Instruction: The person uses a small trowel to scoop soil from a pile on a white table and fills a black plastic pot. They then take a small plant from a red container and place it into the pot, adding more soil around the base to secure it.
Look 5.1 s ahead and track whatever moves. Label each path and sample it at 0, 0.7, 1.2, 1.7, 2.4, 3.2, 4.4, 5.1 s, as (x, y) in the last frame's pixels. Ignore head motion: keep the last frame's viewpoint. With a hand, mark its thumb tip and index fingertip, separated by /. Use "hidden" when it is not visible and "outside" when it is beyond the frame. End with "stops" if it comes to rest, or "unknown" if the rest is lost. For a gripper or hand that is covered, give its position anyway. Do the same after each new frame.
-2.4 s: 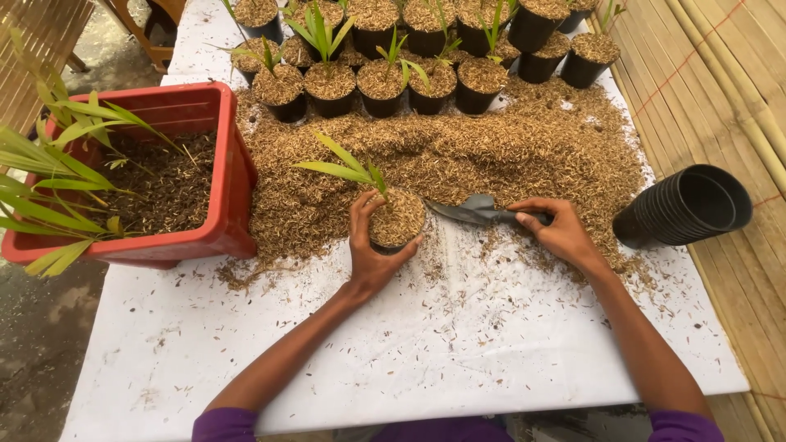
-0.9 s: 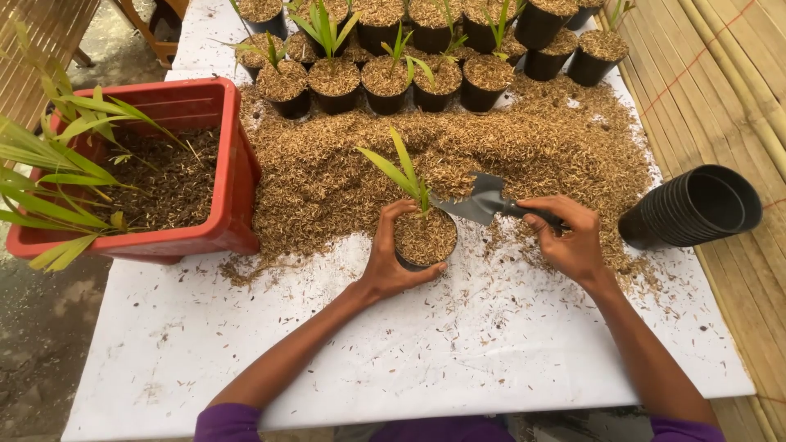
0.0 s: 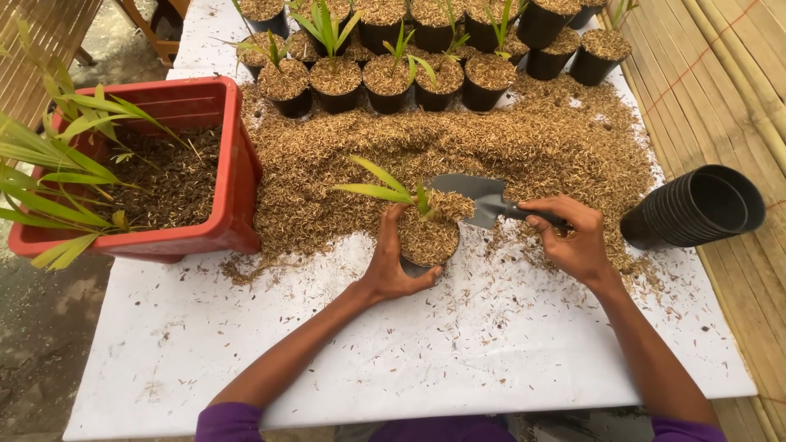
small dark garden trowel: (495, 205) (494, 204) (487, 203) (477, 211) (475, 213) (476, 209) (514, 196) (512, 234)
left hand: (440, 273)/(412, 200) (442, 276)/(413, 198) (443, 271)/(408, 199) (444, 268)/(402, 201) (416, 263)/(396, 197) (391, 234)/(402, 210) (434, 271)/(424, 209) (442, 267)/(397, 197)
right hand: (529, 214)/(524, 210) (526, 216)/(522, 211) (519, 217)/(515, 214) (512, 221)/(505, 218) (511, 223)/(500, 216) (509, 222)/(500, 215) (545, 205)/(537, 194) (550, 231)/(537, 222)

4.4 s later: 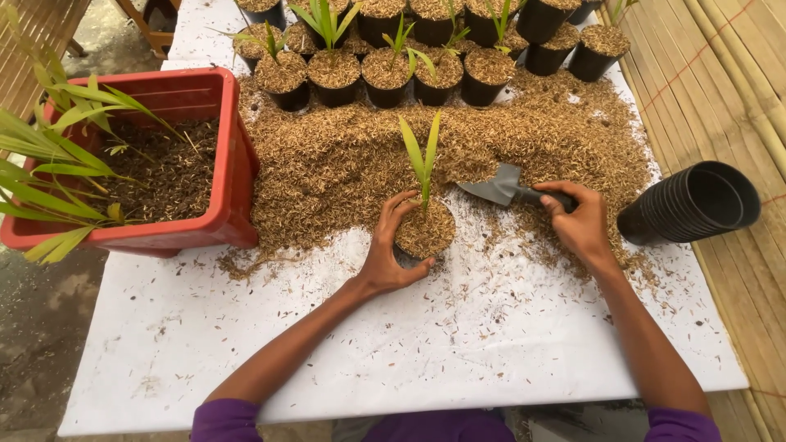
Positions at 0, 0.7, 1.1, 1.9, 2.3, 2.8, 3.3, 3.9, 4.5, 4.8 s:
small dark garden trowel: (513, 192) (512, 229) (507, 224) (505, 219) (500, 226) (496, 220) (494, 210) (489, 194) (473, 199) (473, 194)
left hand: (433, 266)/(424, 204) (441, 262)/(396, 191) (441, 261)/(400, 195) (439, 263)/(418, 209) (441, 267)/(419, 205) (442, 270)/(420, 208) (441, 267)/(421, 208) (429, 263)/(419, 205) (410, 255)/(424, 221) (401, 250)/(421, 220)
right hand: (543, 201)/(536, 190) (550, 226)/(537, 217) (543, 214)/(530, 212) (544, 208)/(528, 208) (536, 214)/(522, 214) (529, 210)/(516, 204) (532, 199)/(519, 195) (526, 192)/(514, 185) (509, 195)/(496, 188) (510, 193)/(499, 183)

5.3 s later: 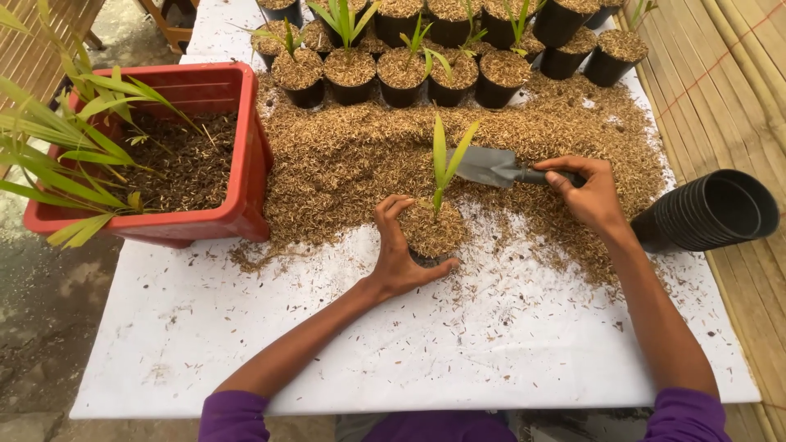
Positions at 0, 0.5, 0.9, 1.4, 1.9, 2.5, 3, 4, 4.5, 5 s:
small dark garden trowel: (512, 173) (480, 193) (472, 200) (473, 198) (473, 195) (478, 196) (478, 195) (507, 175) (500, 210) (502, 206)
black pot with green seedling: (434, 232) (432, 230) (431, 229) (433, 228) (433, 229) (436, 230) (434, 229) (430, 232) (429, 228) (520, 134)
left hand: (455, 264)/(416, 199) (449, 258)/(393, 186) (435, 259)/(402, 189) (422, 251)/(404, 186) (402, 230)/(397, 188) (402, 226)/(406, 191) (404, 233)/(390, 184) (447, 268)/(412, 190) (446, 261)/(414, 196) (538, 166)/(511, 93)
right hand: (550, 177)/(541, 166) (521, 193)/(510, 183) (509, 203)/(501, 194) (512, 202)/(501, 193) (513, 194)/(500, 186) (517, 198)/(504, 191) (515, 197)/(503, 187) (538, 194)/(531, 181) (534, 223)/(529, 211) (520, 221)/(512, 210)

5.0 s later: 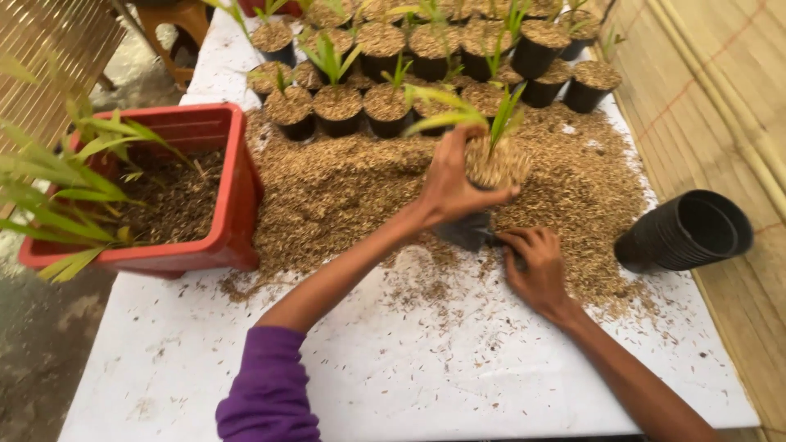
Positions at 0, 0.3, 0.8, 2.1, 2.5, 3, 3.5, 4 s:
small dark garden trowel: (486, 235) (490, 237) (564, 216) (555, 125) (553, 138) (555, 144) (575, 159) (579, 220)
black pot with green seedling: (496, 168) (555, 101) (531, 87) (555, 73) (556, 74) (556, 79) (557, 104) (545, 112)
left hand: (515, 198)/(486, 130) (574, 116)/(549, 59) (544, 97)/(529, 51) (569, 79)/(540, 25) (568, 81)/(543, 33) (570, 89)/(543, 38) (574, 117)/(559, 70) (563, 124)/(545, 75)
right hand: (505, 249)/(497, 239) (506, 253)/(500, 238) (584, 236)/(578, 222) (576, 144)/(565, 125) (587, 152)/(565, 139) (578, 157)/(564, 148) (588, 179)/(575, 163) (612, 285)/(590, 223)

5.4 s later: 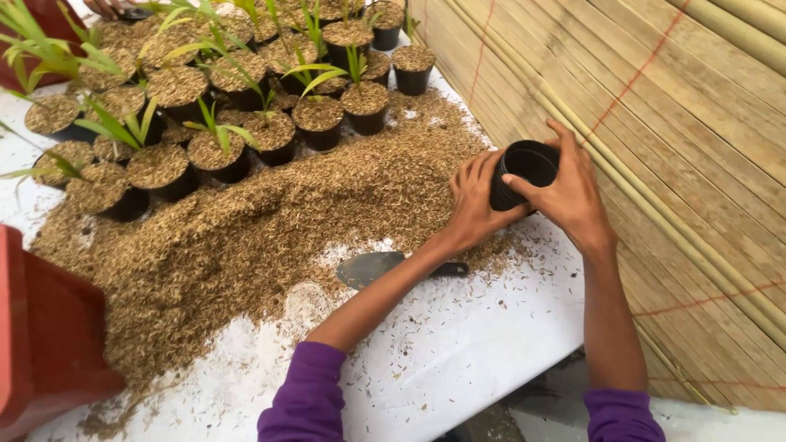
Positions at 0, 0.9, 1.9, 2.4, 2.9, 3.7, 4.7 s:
small dark garden trowel: (400, 269) (403, 283) (343, 356) (362, 263) (328, 275) (317, 270) (294, 274)
black plastic pot: (528, 169) (332, 251) (194, 322) (204, 323) (193, 328) (198, 325) (288, 283)
left hand: (531, 209)/(503, 151) (352, 286)/(296, 231) (212, 347)/(136, 325) (226, 352)/(158, 326) (220, 350)/(145, 332) (222, 349)/(149, 326) (301, 314)/(249, 265)
right hand: (503, 186)/(549, 124) (424, 282)/(418, 246) (391, 344)/(372, 347) (403, 272)/(385, 264) (372, 281)/(354, 275) (349, 265)/(330, 256) (338, 255)/(310, 247)

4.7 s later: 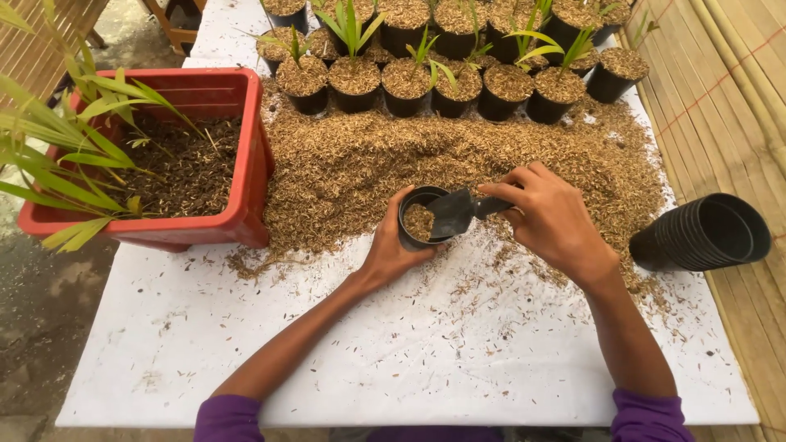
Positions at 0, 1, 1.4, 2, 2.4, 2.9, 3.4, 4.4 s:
small dark garden trowel: (467, 210) (464, 195) (464, 190) (450, 199) (459, 200) (447, 203) (453, 202) (457, 206)
right hand: (502, 213)/(482, 194) (469, 194)/(476, 182) (466, 188)/(477, 176) (453, 203)/(458, 192) (464, 195)/(471, 185) (450, 207)/(456, 195) (456, 196)/(461, 188) (459, 205)/(465, 195)

